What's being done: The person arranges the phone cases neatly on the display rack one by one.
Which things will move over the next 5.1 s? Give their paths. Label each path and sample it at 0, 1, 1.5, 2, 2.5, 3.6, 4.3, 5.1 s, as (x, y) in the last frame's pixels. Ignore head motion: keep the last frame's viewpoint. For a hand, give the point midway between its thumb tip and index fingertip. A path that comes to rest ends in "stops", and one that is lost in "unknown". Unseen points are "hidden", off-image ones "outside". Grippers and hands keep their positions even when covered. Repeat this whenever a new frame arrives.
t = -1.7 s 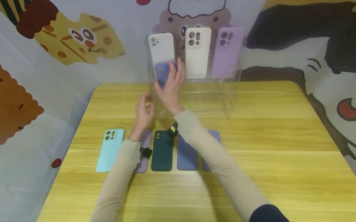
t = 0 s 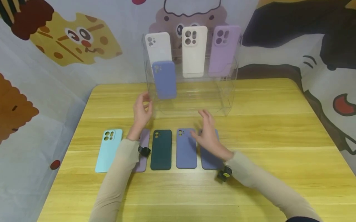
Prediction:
periwinkle blue phone case: (211, 150) (212, 149) (214, 149) (213, 134) (205, 112) (191, 70) (191, 78) (192, 78)
right hand: (197, 122) (207, 138) (207, 137) (207, 120) (202, 97) (190, 58) (189, 66) (196, 70)

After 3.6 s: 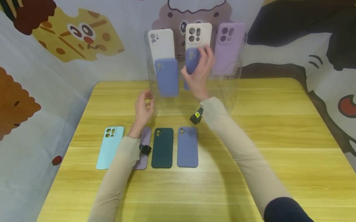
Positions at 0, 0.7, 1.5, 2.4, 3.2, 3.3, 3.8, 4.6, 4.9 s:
periwinkle blue phone case: (194, 68) (194, 76) stops
light turquoise phone case: (110, 147) (110, 147) (110, 147) (110, 147) (110, 147) (110, 147) (110, 147) (111, 148) (114, 141)
left hand: (152, 95) (152, 95) (152, 95) (152, 95) (152, 95) (152, 95) (133, 111) (113, 136) (116, 128)
right hand: (194, 56) (192, 65) (199, 68) (240, 87) stops

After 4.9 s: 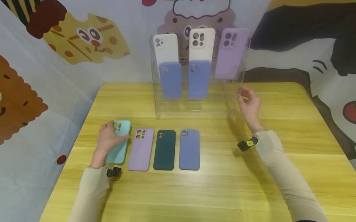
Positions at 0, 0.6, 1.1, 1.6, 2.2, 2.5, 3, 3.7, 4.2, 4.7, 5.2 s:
light turquoise phone case: (118, 142) (145, 120) (176, 106) (209, 84) (233, 65) (232, 68) (229, 74) (228, 77) stops
left hand: (120, 129) (148, 107) (180, 92) (213, 69) (236, 49) (236, 54) (234, 60) (232, 64) (230, 62) (201, 81) (171, 107)

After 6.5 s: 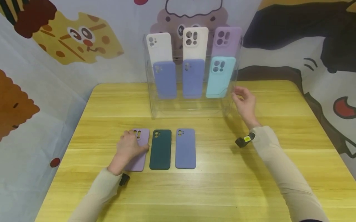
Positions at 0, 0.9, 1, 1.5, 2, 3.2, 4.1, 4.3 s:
lilac phone case: (137, 150) (157, 122) (161, 115) (170, 89) (169, 93) (167, 99) stops
left hand: (140, 141) (157, 110) (161, 103) (169, 80) (169, 83) (166, 91) (165, 94) (164, 97)

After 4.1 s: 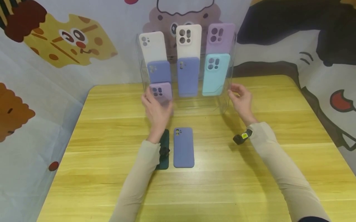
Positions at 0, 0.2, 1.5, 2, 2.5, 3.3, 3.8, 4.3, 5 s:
dark green phone case: (163, 152) (163, 152) (158, 149) (158, 149) (159, 147) (180, 115) (190, 98) (191, 92) (191, 95)
left hand: (160, 93) (160, 96) (159, 140) (161, 141) (161, 138) (179, 108) (191, 92) (191, 85) (191, 88)

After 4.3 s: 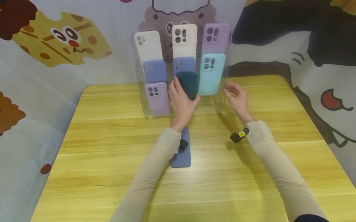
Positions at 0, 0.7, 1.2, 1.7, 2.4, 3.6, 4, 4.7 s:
periwinkle blue phone case: (181, 149) (181, 149) (181, 149) (181, 149) (181, 149) (181, 148) (180, 149) (193, 131)
left hand: (187, 85) (187, 88) (187, 92) (186, 92) (187, 101) (185, 136) (185, 139) (196, 120)

